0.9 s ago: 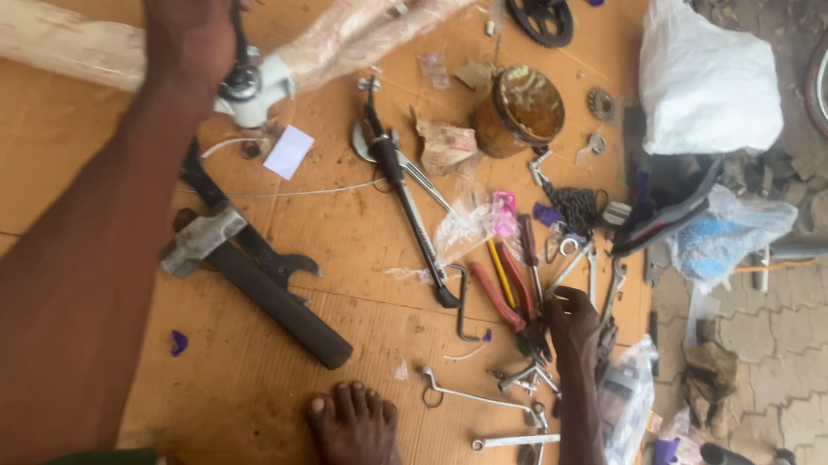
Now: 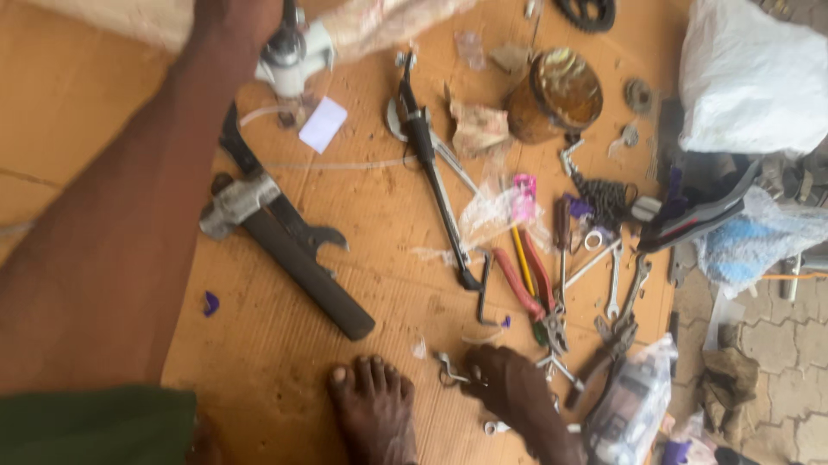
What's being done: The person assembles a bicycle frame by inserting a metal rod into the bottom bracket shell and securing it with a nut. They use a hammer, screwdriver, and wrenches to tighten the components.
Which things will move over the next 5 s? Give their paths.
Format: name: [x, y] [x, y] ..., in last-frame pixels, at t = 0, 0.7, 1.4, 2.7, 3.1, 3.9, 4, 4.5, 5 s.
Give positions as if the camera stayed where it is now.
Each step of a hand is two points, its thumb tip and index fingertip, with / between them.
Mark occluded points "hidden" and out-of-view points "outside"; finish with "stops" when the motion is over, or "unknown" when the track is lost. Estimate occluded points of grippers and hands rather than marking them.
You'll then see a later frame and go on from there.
long silver ring wrench: [468, 380] [436, 222] [423, 216] stops
silver offset ring wrench: [499, 426] [499, 426] [499, 426] [330, 71] [310, 63] outside [348, 12] outside [350, 16]
paper-wrapped bicycle frame: hidden [338, 33] hidden [348, 29] [343, 35] [356, 32] stops
right hand: [471, 384]/[471, 365] [490, 143]/[485, 126] [665, 394]/[649, 391] [329, 115]/[336, 54] [313, 110]/[333, 53] outside outside outside [415, 42]/[414, 40]

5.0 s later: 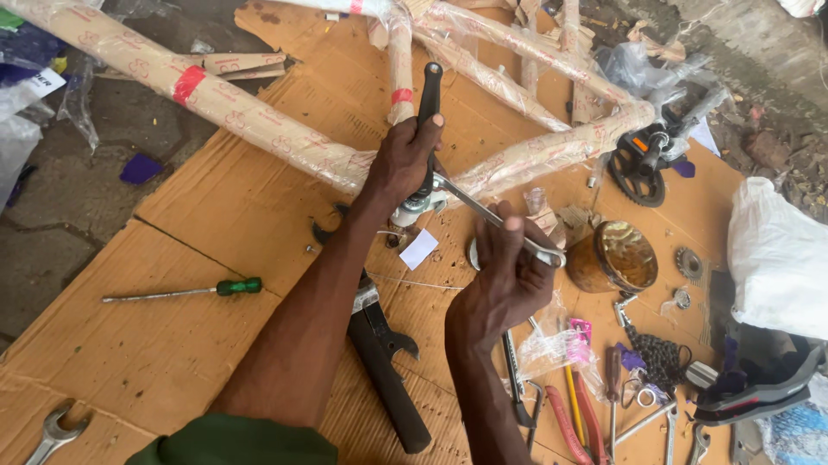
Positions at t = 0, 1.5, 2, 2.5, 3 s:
silver offset ring wrench: [495, 220] hidden [452, 165] [505, 163] [492, 224]

